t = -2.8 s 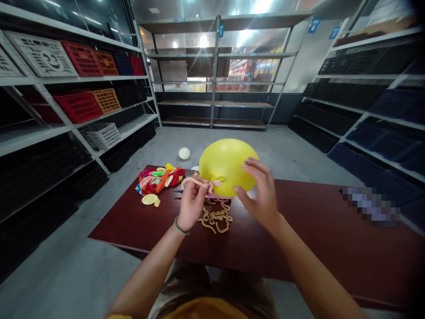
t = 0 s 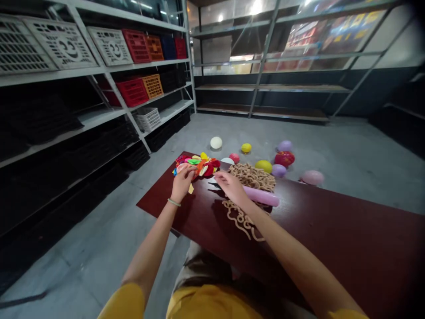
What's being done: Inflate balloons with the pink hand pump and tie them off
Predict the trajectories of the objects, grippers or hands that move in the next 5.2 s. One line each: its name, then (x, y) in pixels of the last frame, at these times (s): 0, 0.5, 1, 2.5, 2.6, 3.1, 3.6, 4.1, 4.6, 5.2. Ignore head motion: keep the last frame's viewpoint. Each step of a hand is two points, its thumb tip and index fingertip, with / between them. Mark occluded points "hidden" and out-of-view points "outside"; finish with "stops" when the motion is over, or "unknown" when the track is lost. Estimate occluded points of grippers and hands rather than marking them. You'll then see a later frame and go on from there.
pale cream balloon: (191, 187) (184, 184) (207, 186) (214, 181) (212, 182) (213, 179) (219, 181) (220, 179) (204, 153) (212, 164)
pink hand pump: (254, 194) (254, 194) (254, 194) (247, 192) (247, 193) (260, 210) (264, 217) (253, 215) (263, 225) (251, 216)
left hand: (194, 172)/(197, 170) (178, 186)/(181, 185) (199, 188)/(202, 194) (223, 186)/(219, 176) (219, 185)/(217, 176) (212, 176)/(214, 170) (224, 178)/(224, 174) (223, 175)/(229, 181) (208, 161)/(213, 168) (223, 172)/(227, 179)
right hand: (216, 178)/(212, 176) (191, 192)/(189, 192) (205, 176)/(204, 177) (255, 200)/(250, 187) (256, 201)/(251, 187) (272, 224)/(264, 203) (273, 233)/(267, 210) (261, 228)/(257, 205) (272, 242)/(269, 217) (254, 230)/(255, 208)

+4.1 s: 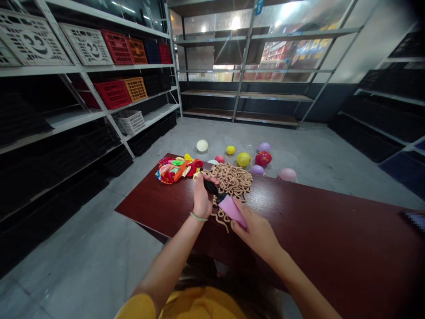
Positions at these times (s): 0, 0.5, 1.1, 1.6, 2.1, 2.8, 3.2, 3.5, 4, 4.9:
pale cream balloon: (197, 175) (182, 152) (190, 162) (174, 155) (178, 152) (184, 151) (183, 155) (195, 160) (193, 159) (190, 158)
pink hand pump: (229, 207) (237, 216) (228, 209) (237, 223) (233, 221) (231, 220) (234, 220) (227, 213) (240, 223) (233, 215)
left hand: (202, 173)/(208, 178) (187, 160)/(192, 167) (202, 170)/(206, 176) (186, 160)/(189, 167) (191, 162)/(193, 167) (196, 164)/(197, 171) (198, 166)/(200, 172) (205, 171)/(207, 178) unknown
right hand: (237, 220)/(233, 199) (246, 230)/(243, 208) (231, 222)/(231, 202) (244, 239)/(242, 217) (240, 237)/(239, 214) (237, 237)/(236, 214) (239, 233)/(238, 214) (232, 226)/(233, 208) (247, 235)/(245, 216) (238, 228)/(237, 209)

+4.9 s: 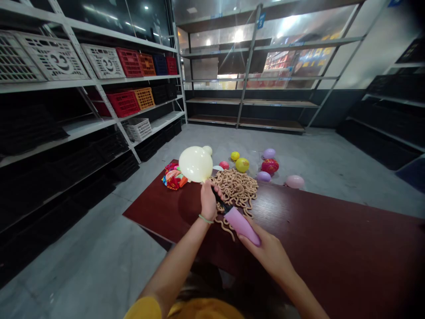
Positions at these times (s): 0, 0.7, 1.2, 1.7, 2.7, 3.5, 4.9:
pale cream balloon: (196, 164) (190, 160) (191, 156) (197, 161) (200, 162) (201, 160) (213, 148)
pink hand pump: (238, 222) (248, 231) (240, 230) (236, 222) (238, 226) (237, 224) (283, 245)
left hand: (209, 179)/(212, 186) (204, 172)/(206, 179) (204, 174)/(206, 181) (211, 180)/(213, 188) (213, 179)/(216, 188) (215, 180)/(218, 188) (221, 175)/(224, 182)
right hand: (243, 236)/(243, 216) (255, 245)/(253, 222) (246, 247)/(244, 221) (240, 236)/(240, 217) (243, 241)/(243, 218) (241, 238)/(241, 217) (287, 260)/(291, 237)

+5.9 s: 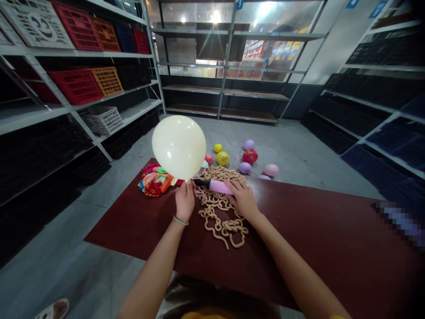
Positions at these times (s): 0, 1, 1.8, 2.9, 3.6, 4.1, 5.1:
pale cream balloon: (179, 147) (218, 155) (284, 180) (313, 208) (302, 202) (282, 210) (202, 178)
pink hand pump: (218, 186) (255, 238) stops
left hand: (190, 181)/(195, 188) (217, 188)/(215, 198) (245, 200)/(237, 213) (248, 204)/(240, 201) (242, 205)/(230, 201) (226, 196)/(228, 195) (167, 174)/(166, 172)
right hand: (229, 194)/(225, 181) (245, 192)/(242, 177) (246, 198)/(239, 190) (262, 202)/(255, 205) (254, 202)/(245, 204) (246, 203)/(236, 194) (236, 218)/(231, 218)

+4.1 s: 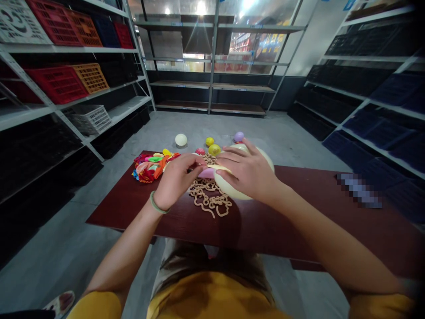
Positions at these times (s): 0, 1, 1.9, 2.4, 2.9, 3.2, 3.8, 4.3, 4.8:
pale cream balloon: (246, 172) (187, 159) (220, 166) (234, 168) (232, 174) (226, 180) (235, 173) (231, 148) (231, 154)
piece of beige cord: hidden (217, 196) (250, 156) (216, 117) (210, 152) (213, 154) (212, 162) (215, 170) (217, 169)
left hand: (204, 167)/(206, 166) (155, 155)/(155, 154) (192, 157)/(192, 157) (206, 162)/(207, 162) (204, 162)/(206, 162) (205, 161)/(206, 162) (211, 161)/(209, 162) stops
right hand: (219, 170)/(213, 165) (220, 193)/(216, 194) (258, 132)/(260, 133) (224, 84)/(229, 87) (215, 138)/(216, 138) (224, 147)/(225, 147) (237, 154)/(240, 154) (215, 185)/(219, 175) (225, 178)/(223, 183)

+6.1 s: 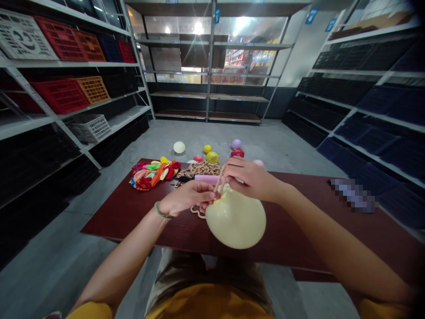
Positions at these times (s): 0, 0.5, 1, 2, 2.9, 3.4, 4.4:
pale cream balloon: (236, 216) (232, 211) (235, 226) (222, 179) (221, 192) (220, 190) (218, 189)
piece of beige cord: (218, 183) (214, 184) (208, 175) (212, 184) (207, 187) stops
left hand: (219, 195)/(218, 200) (220, 194)/(217, 203) (212, 183)/(210, 199) (213, 185)/(211, 188) (208, 182)/(204, 185) (210, 184)/(203, 185) (204, 182)/(201, 185)
right hand: (228, 179)/(226, 185) (214, 174)/(213, 181) (211, 169)/(209, 169) (219, 178)/(216, 181) (214, 185)/(216, 190) (211, 184)/(214, 187) (230, 189)/(225, 190)

